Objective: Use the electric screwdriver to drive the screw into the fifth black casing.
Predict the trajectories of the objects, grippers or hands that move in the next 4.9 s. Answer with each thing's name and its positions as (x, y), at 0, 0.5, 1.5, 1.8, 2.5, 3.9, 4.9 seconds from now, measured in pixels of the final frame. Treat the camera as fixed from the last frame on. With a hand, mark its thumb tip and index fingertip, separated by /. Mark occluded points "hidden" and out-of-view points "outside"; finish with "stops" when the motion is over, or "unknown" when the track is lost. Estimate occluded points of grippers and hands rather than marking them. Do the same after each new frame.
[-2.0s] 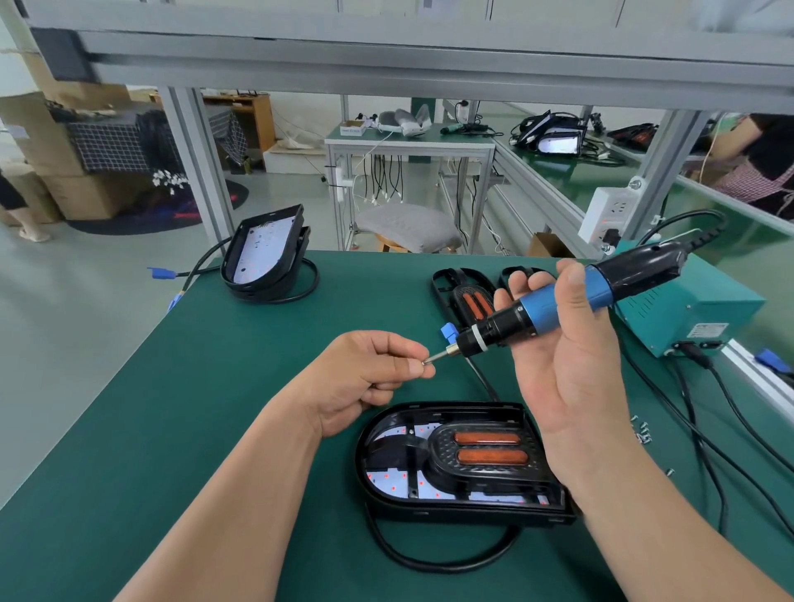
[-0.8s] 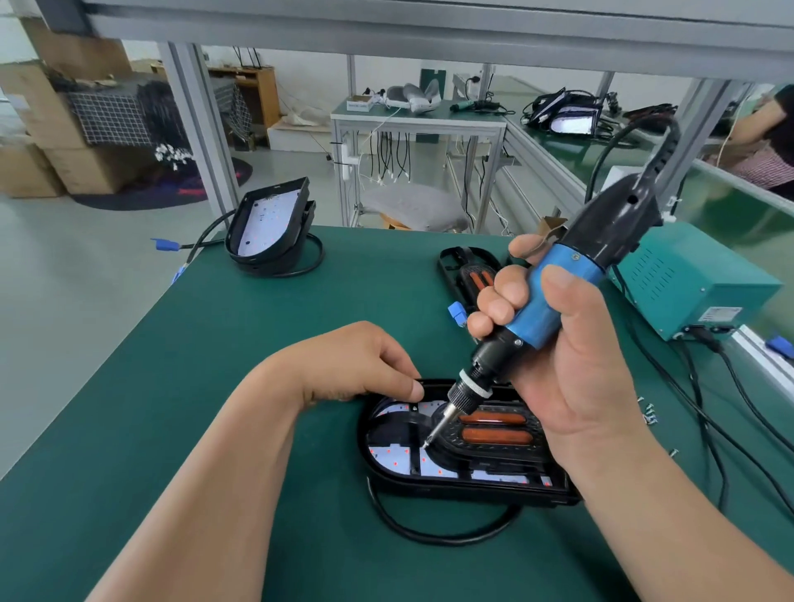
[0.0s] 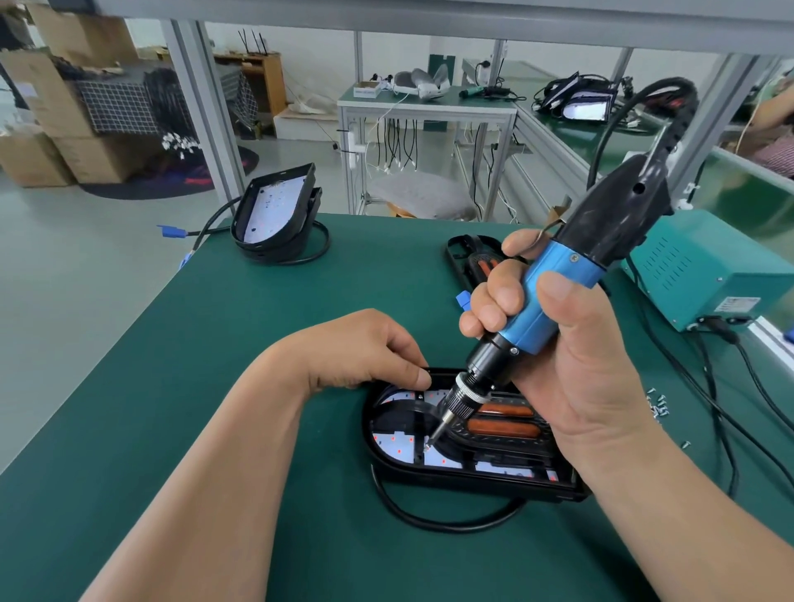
blue and black electric screwdriver: (552, 295) (544, 303) (541, 309) (577, 278) (615, 282) (621, 274) (609, 274)
left hand: (425, 382)/(423, 382) (428, 383)/(423, 383) (432, 382)/(422, 386) (428, 357)/(409, 377) (418, 287)/(422, 309) (453, 345)/(469, 337) (455, 352)/(465, 337)
right hand: (512, 284)/(502, 255) (516, 286)/(486, 261) (511, 294)/(474, 257) (556, 261)/(543, 233) (609, 248)/(607, 243) (616, 241)/(616, 233) (605, 240)/(597, 246)

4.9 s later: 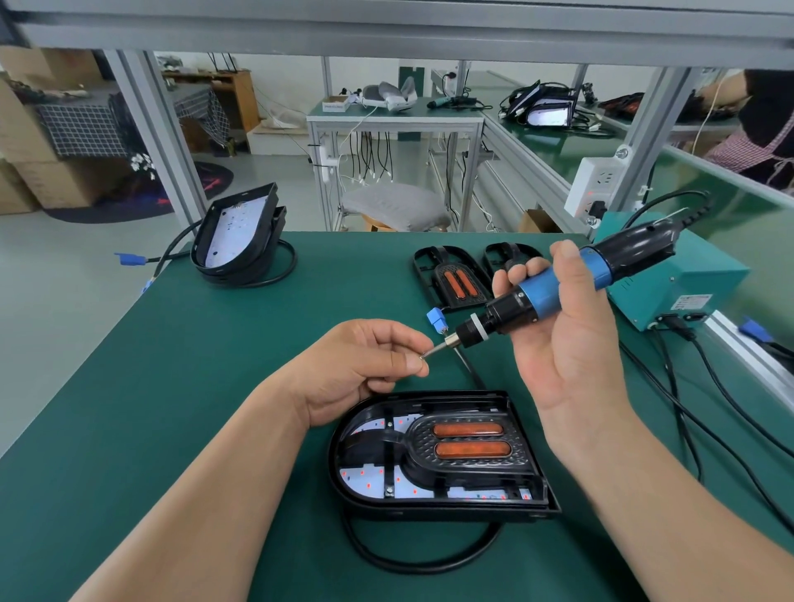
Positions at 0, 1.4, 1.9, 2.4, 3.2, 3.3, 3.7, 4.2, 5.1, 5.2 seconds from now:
blue and black electric screwdriver: (562, 283) (605, 284) (608, 282) (603, 282) (601, 280) (593, 278) (587, 274) (581, 275) (584, 287) (585, 285)
black casing with orange strips and cable: (439, 454) (436, 453) (433, 442) stops
small silver screw: (422, 357) (482, 389) (481, 386) (479, 387) (480, 386) (479, 387) (480, 387) (479, 387) hidden hidden
left hand: (418, 369)/(428, 353) (435, 398)/(426, 403) (426, 390)/(409, 394) (426, 391)/(411, 393) (424, 393)/(408, 395) (425, 392)/(408, 397) (426, 389)/(406, 396) (426, 387)/(408, 394) (353, 331)/(368, 310) (360, 337)/(371, 312)
right hand: (555, 250)/(549, 256) (597, 246)/(586, 248) (599, 244)/(591, 238) (588, 247)/(585, 237) (576, 250)/(571, 236) (570, 247)/(559, 233) (557, 242)/(557, 239) (547, 252)/(542, 234) (574, 251)/(567, 246) (576, 251)/(566, 245)

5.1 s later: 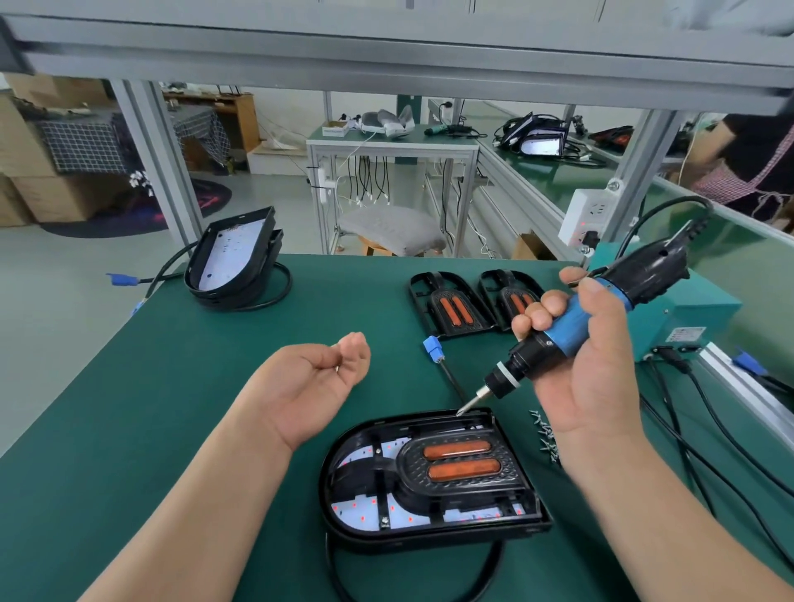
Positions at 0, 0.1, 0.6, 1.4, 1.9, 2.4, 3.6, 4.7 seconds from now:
blue and black electric screwdriver: (581, 320) (581, 319) (580, 319) (583, 320) (583, 315) (573, 317) (565, 316) (589, 319)
small silver screw: hidden hidden hidden hidden hidden (411, 373) (425, 383) (449, 406)
left hand: (347, 359)/(363, 337) (355, 366)/(366, 339) (357, 364)/(372, 340) (378, 343)/(388, 350) (400, 375)/(414, 368) (410, 376)/(416, 374) (418, 400)/(425, 388) (419, 427)/(402, 434)
right hand: (571, 284)/(563, 280) (572, 284)/(562, 278) (571, 285)/(562, 277) (574, 286)/(567, 278) (587, 276)/(575, 278) (578, 278)/(566, 284) (584, 281)/(561, 284) (606, 271)/(579, 281)

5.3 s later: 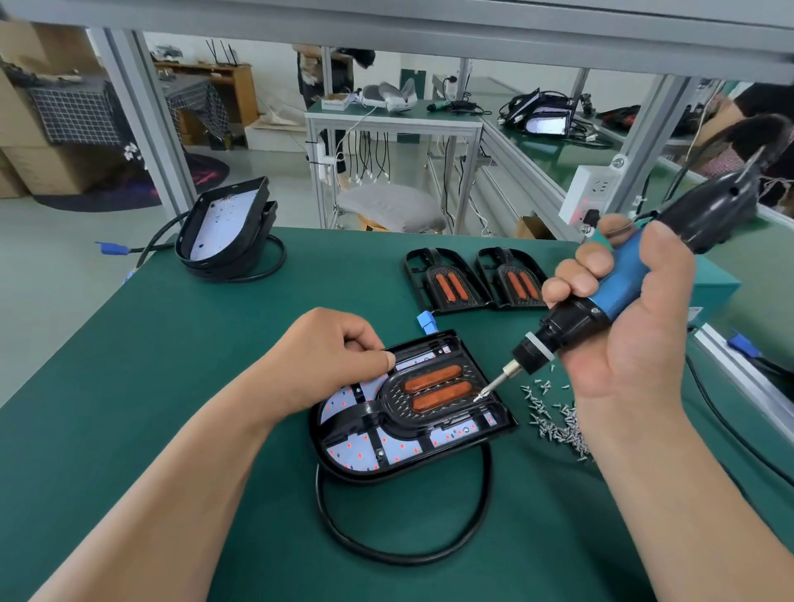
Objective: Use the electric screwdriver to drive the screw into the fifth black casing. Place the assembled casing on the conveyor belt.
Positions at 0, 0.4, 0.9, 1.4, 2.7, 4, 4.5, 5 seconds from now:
blue and black electric screwdriver: (624, 276) (623, 276) (607, 281) (591, 289) (681, 262) (618, 339) (603, 334) (620, 348)
black casing with orange strips and cable: (407, 405) (406, 402) (408, 402) (409, 406) (403, 400) (405, 402) (409, 405) (395, 384)
small silver screw: (476, 398) (488, 408) (484, 416) (484, 420) hidden hidden hidden hidden
left hand: (389, 358)/(375, 367) (386, 359)/(371, 367) (389, 357)/(373, 367) (393, 357)/(375, 367) (396, 346)/(376, 364) (398, 354)/(387, 361) (397, 364)/(395, 368) (377, 340)/(374, 346)
right hand: (632, 229)/(601, 232) (627, 233)/(596, 228) (600, 243)/(569, 237) (560, 256)/(552, 251) (704, 220)/(660, 228) (607, 356)/(639, 346) (573, 314)/(583, 310) (468, 415)/(509, 398)

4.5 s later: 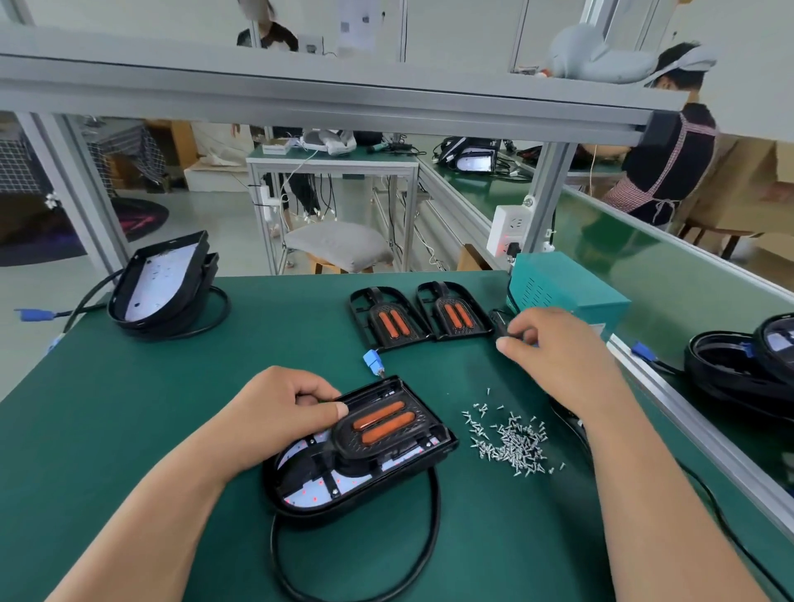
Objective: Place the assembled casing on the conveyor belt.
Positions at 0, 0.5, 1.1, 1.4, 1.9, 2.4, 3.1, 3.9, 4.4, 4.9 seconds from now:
blue and black electric screwdriver: (527, 355) (539, 366) stops
black casing with orange strips and cable: (357, 444) (343, 425) (355, 455) (363, 459) (370, 379) (365, 357) (515, 248) (786, 279) (771, 297) (742, 317)
left hand: (344, 405)/(342, 410) (324, 384)/(321, 390) (347, 400)/(346, 395) (354, 402)/(359, 366) (328, 354)/(291, 394) (329, 345)/(300, 394) (322, 342)/(353, 354) (320, 338)/(350, 362) (323, 343)/(352, 372) (325, 347)/(351, 376)
right hand: (498, 341)/(508, 337) (413, 447)/(450, 425) (419, 387)/(418, 395) (421, 379)/(404, 390) (449, 299)/(402, 332) (383, 375)/(382, 331) (557, 272)/(545, 240) (775, 302)/outside (722, 306)/outside (703, 326)/(747, 306)

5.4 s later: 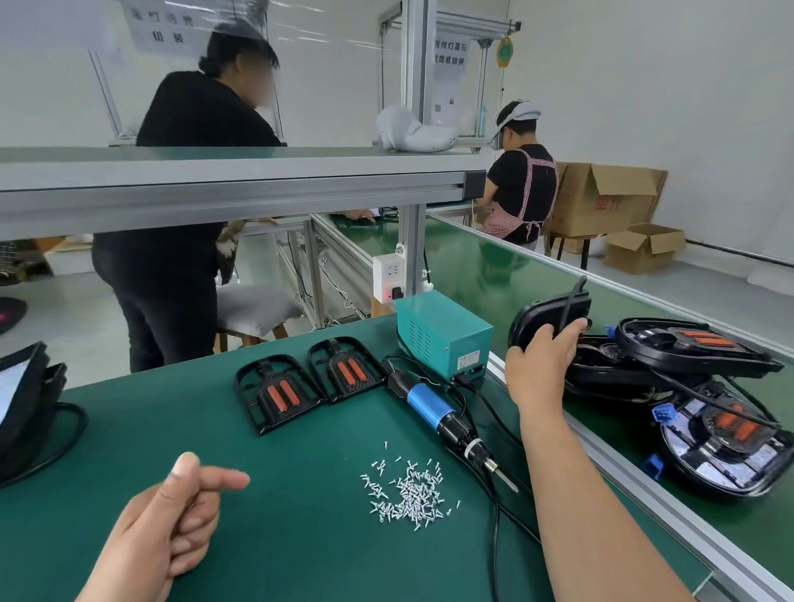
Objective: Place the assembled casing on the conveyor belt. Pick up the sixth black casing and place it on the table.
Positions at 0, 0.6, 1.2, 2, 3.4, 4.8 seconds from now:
black casing with orange strips and cable: (550, 323) (553, 333) (544, 342) (544, 342) hidden hidden
black casing with white panel and cable: (15, 391) (15, 391) (15, 391) (15, 391) outside (156, 433)
left hand: (180, 461)/(232, 478) (184, 458)/(234, 481) (188, 462)/(231, 487) (191, 459)/(207, 484) (92, 486)/(111, 459) outside/(21, 478)
right hand: (525, 353)/(529, 349) (566, 340)/(569, 309) (580, 328)/(585, 297) (360, 355)/(354, 365) (20, 436)/(5, 424) (189, 490)/(186, 475)

